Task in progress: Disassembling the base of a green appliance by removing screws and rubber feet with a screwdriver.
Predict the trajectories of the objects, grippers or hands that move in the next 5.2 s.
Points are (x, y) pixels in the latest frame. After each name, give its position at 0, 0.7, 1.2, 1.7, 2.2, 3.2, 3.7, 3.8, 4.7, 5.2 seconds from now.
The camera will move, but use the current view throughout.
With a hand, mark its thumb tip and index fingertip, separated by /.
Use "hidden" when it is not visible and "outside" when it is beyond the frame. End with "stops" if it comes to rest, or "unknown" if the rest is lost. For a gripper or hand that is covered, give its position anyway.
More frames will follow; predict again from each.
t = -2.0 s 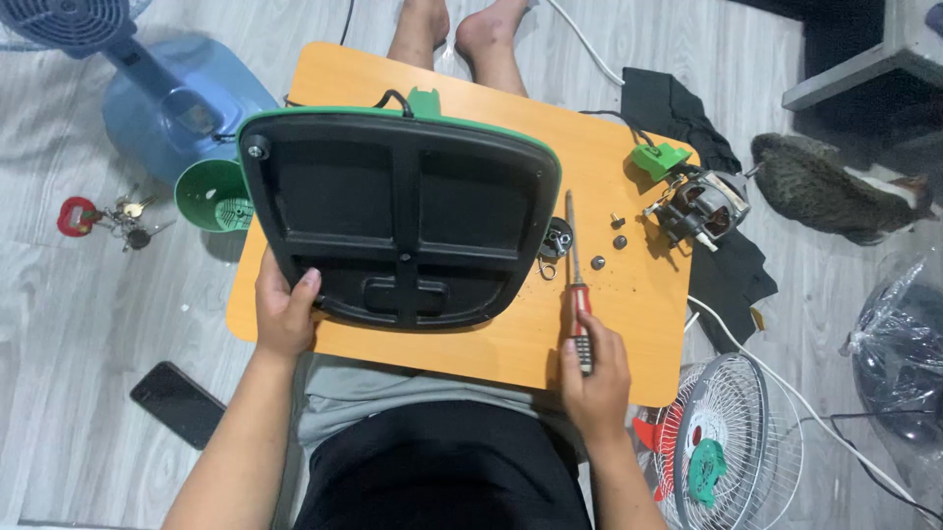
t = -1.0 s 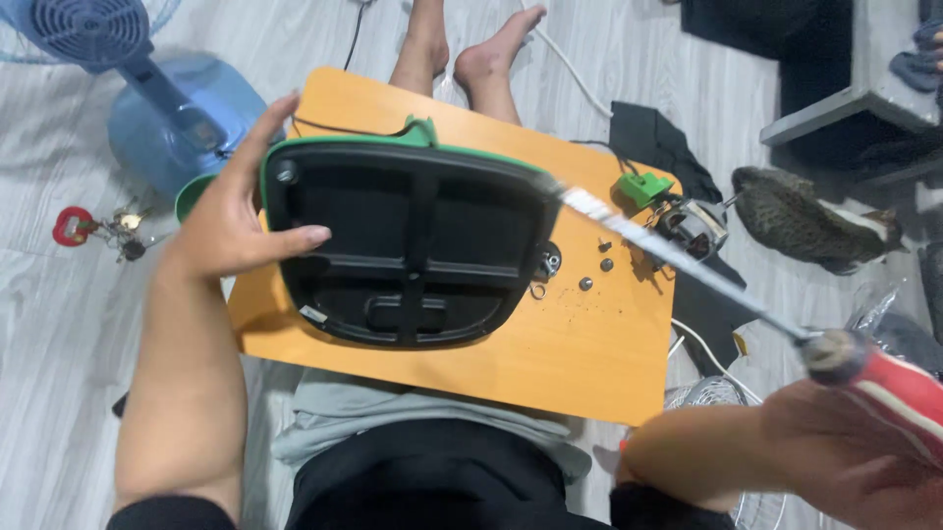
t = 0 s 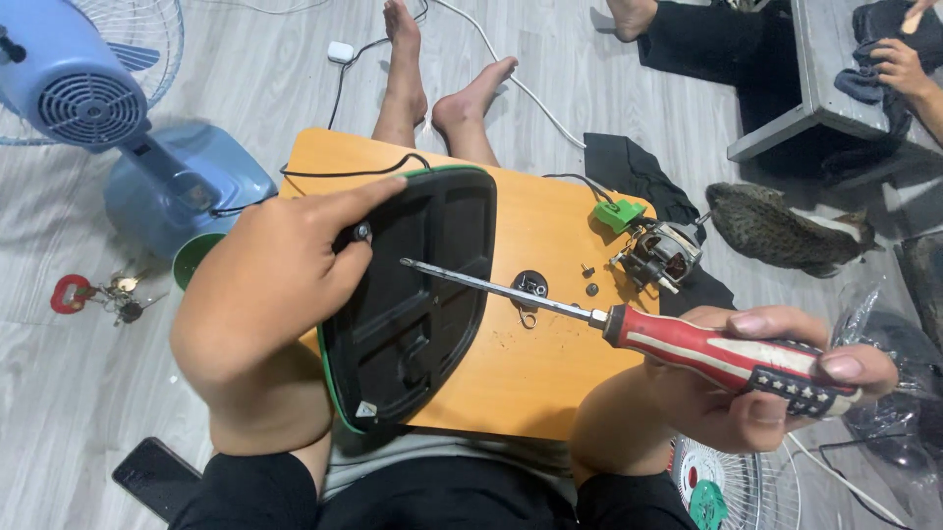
green fan base with black underside: (405, 294) (410, 284) (418, 295) (424, 292) (427, 294) (433, 285) (431, 289) stops
screwdriver with American flag handle: (622, 325) (609, 317) (609, 312) (611, 305) (614, 297) (603, 265) (584, 319) (581, 322) (597, 319) (598, 324)
left hand: (348, 244)/(391, 184) (379, 257)/(410, 196) (384, 260)/(402, 226) (385, 260)/(410, 219) (385, 263)/(410, 217) (386, 250)/(414, 206) (384, 252)/(413, 204) (381, 254)/(413, 205) (386, 249)/(418, 200) (393, 248)/(418, 202)
right hand: (773, 391)/(831, 366) (761, 383)/(816, 352) (763, 370)/(819, 334) (768, 368)/(820, 329) (776, 354)/(817, 299) (757, 306)/(837, 273) (707, 443)/(747, 330) (702, 457)/(743, 331) (716, 434)/(737, 429) (751, 486)/(789, 367)

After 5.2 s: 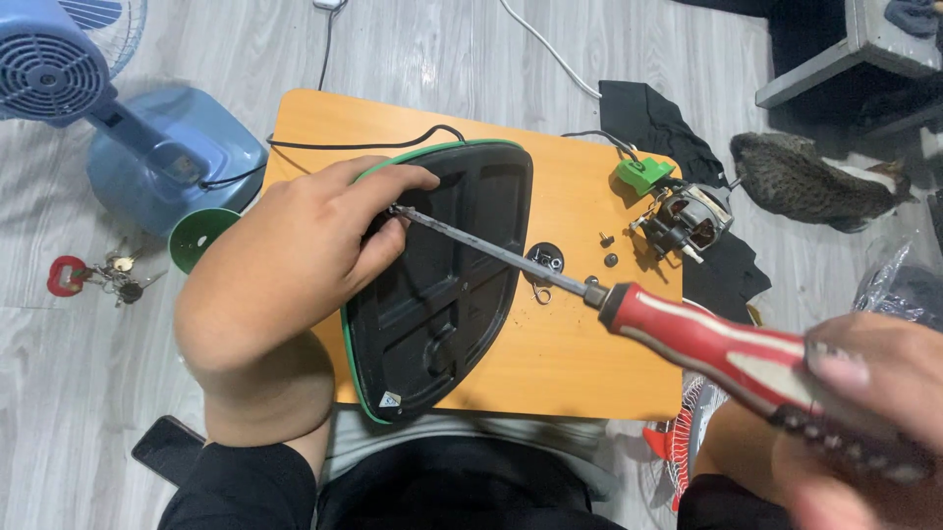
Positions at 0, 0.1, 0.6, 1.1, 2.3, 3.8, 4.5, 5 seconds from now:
screwdriver with American flag handle: (622, 308) (625, 294) (635, 274) (630, 299) (646, 295) (640, 298) (640, 307) (642, 312)
left hand: (394, 227)/(420, 175) (391, 227)/(420, 175) (396, 232)/(420, 179) (389, 236)/(419, 181) (394, 245)/(425, 186) (393, 244)/(421, 187) (401, 244)/(422, 189) (403, 249)/(425, 189)
right hand: (794, 491)/(843, 360) (823, 430)/(837, 329) (881, 408)/(857, 272) (737, 375)/(849, 434) (799, 375)/(846, 266) (803, 459)/(760, 308) (773, 405)/(823, 356) (806, 441)/(882, 428)

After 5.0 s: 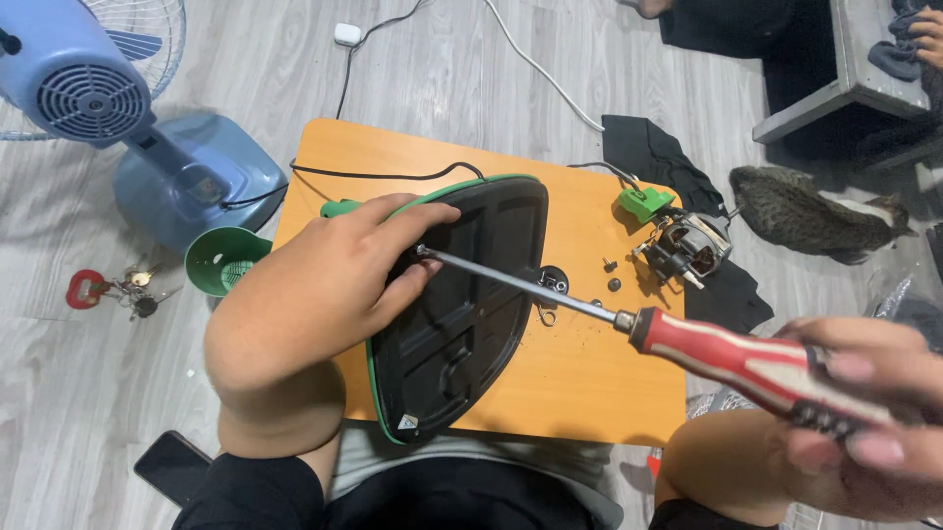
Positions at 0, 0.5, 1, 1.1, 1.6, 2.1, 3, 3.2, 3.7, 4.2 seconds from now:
right hand: (807, 454)/(878, 442) (773, 433)/(845, 420) (745, 435)/(850, 446) (737, 421)/(849, 474) (761, 439)/(860, 376) (768, 483)/(865, 393) (764, 434)/(864, 365) (750, 429)/(882, 405) (756, 459)/(868, 423) (770, 461)/(855, 414)

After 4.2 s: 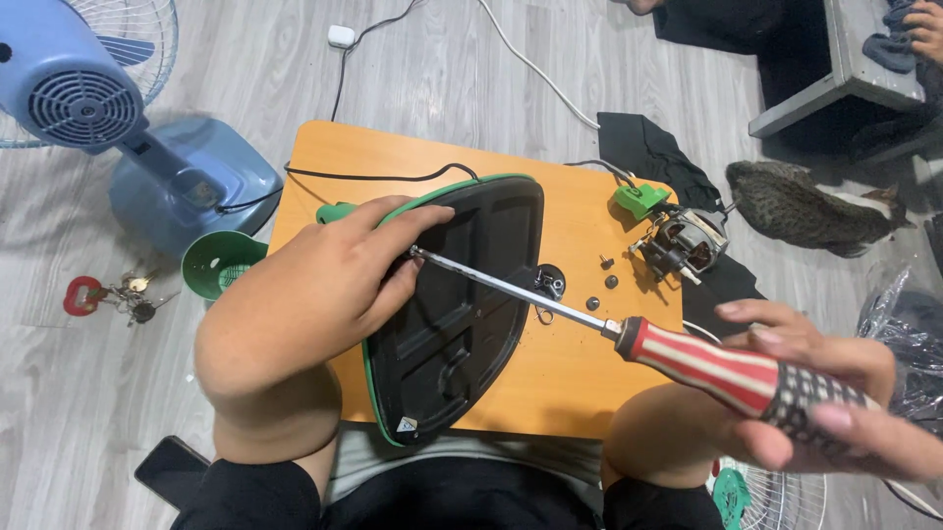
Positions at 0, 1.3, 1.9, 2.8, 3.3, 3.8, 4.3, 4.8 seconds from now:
screwdriver with American flag handle: (635, 339) (646, 333) (641, 326) (650, 285) (646, 316) (643, 333) (652, 288) (653, 318)
left hand: (408, 269)/(439, 209) (415, 268)/(444, 208) (411, 270)/(443, 205) (411, 264)/(442, 202) (415, 264)/(444, 199) (420, 263)/(450, 201) stops
right hand: (762, 458)/(845, 410) (727, 431)/(837, 348) (710, 388)/(759, 347) (728, 344)/(738, 277) (726, 395)/(728, 320) (787, 381)/(679, 387) (745, 347)/(765, 261) (721, 378)/(720, 345)

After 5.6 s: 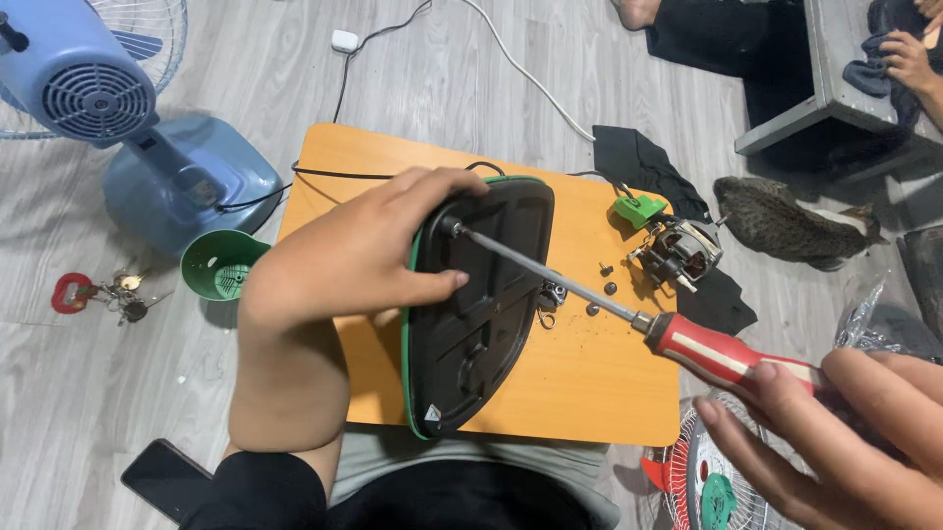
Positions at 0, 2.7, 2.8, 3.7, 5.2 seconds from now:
screwdriver with American flag handle: (665, 333) hidden (727, 322) (713, 327) (723, 326)
left hand: (445, 284)/(477, 189) (443, 280)/(485, 236) (440, 279)/(485, 233) (444, 279)/(491, 233) (457, 284)/(496, 239)

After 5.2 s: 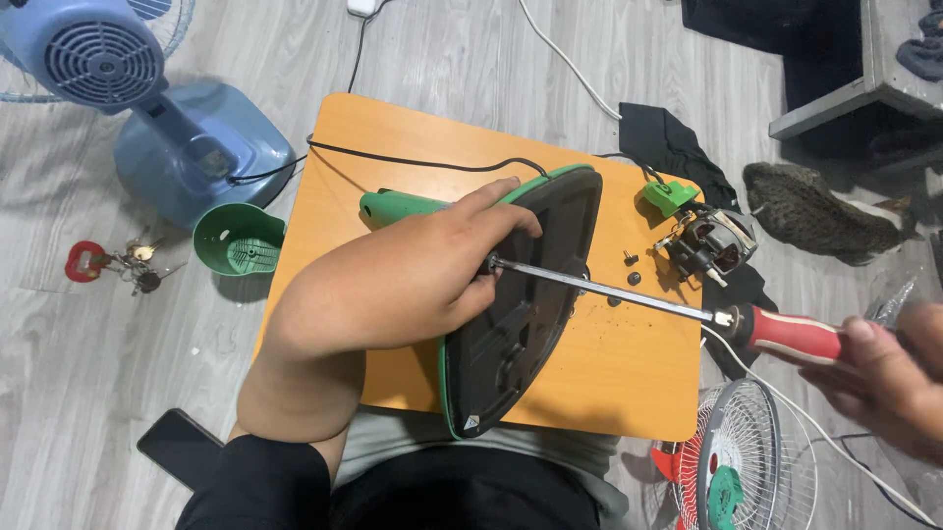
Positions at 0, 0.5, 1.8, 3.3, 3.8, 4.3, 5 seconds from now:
screwdriver with American flag handle: (744, 325) (756, 350) (722, 384) (745, 365) (734, 381) (726, 387) (699, 412)
left hand: (478, 280)/(522, 233) (471, 289)/(521, 230) (470, 291)/(523, 231) (471, 295)/(518, 227) (475, 289)/(521, 222) (474, 273)/(527, 205) (476, 267)/(527, 202)
right hand: (844, 367)/(844, 331) (875, 435)/(909, 345) (811, 453)/(868, 425) (902, 424)/(903, 309) (891, 446)/(935, 414) (859, 482)/(888, 417) outside/(781, 452)

